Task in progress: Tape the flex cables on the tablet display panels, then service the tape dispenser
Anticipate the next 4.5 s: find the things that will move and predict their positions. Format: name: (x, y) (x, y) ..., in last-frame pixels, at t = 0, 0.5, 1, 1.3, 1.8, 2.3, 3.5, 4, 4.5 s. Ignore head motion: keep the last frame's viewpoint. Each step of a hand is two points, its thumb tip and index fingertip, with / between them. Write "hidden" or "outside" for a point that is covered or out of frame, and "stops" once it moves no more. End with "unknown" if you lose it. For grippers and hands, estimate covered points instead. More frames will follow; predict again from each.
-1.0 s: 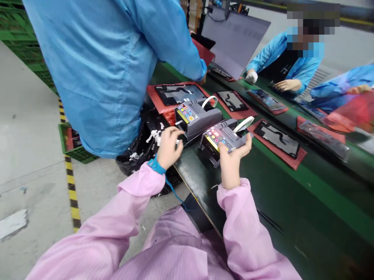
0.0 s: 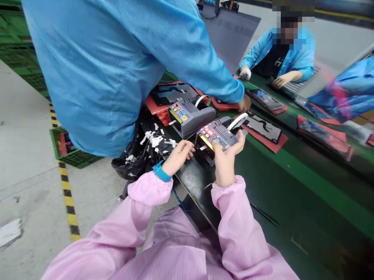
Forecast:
small white tape strip: (203, 148) (203, 148) (203, 148) (203, 148) (176, 143) (147, 135) hidden hidden hidden
black tweezers: (265, 215) (265, 215) (265, 215) (265, 215) (265, 215) (265, 215) (265, 215) (265, 215) (272, 201)
left hand: (192, 143)/(194, 147) (190, 139)/(203, 130) (197, 140)/(210, 137) (196, 138)/(197, 146) (178, 141)/(174, 150) (149, 134)/(147, 136) (183, 151)/(185, 149) (210, 180)/(207, 180) (294, 206)/(292, 208)
right hand: (215, 142)/(239, 132) (228, 141)/(244, 133) (221, 141)/(241, 132) (218, 147)/(239, 132) (217, 147)/(238, 133) (217, 147)/(236, 134) (219, 144)/(235, 125) (276, 217)/(274, 207) (261, 204)/(258, 200)

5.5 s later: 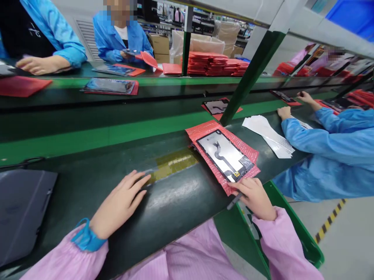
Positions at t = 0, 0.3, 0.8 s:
black tweezers: (235, 201) (247, 199) (256, 203)
tablet display panel on red bubble sleeve: (224, 156) (224, 155) (194, 163)
left hand: (148, 192)/(152, 178) (213, 176)/(213, 181) (179, 185)/(177, 176)
right hand: (232, 191)/(228, 187) (231, 186)/(229, 187) (235, 183)/(225, 187)

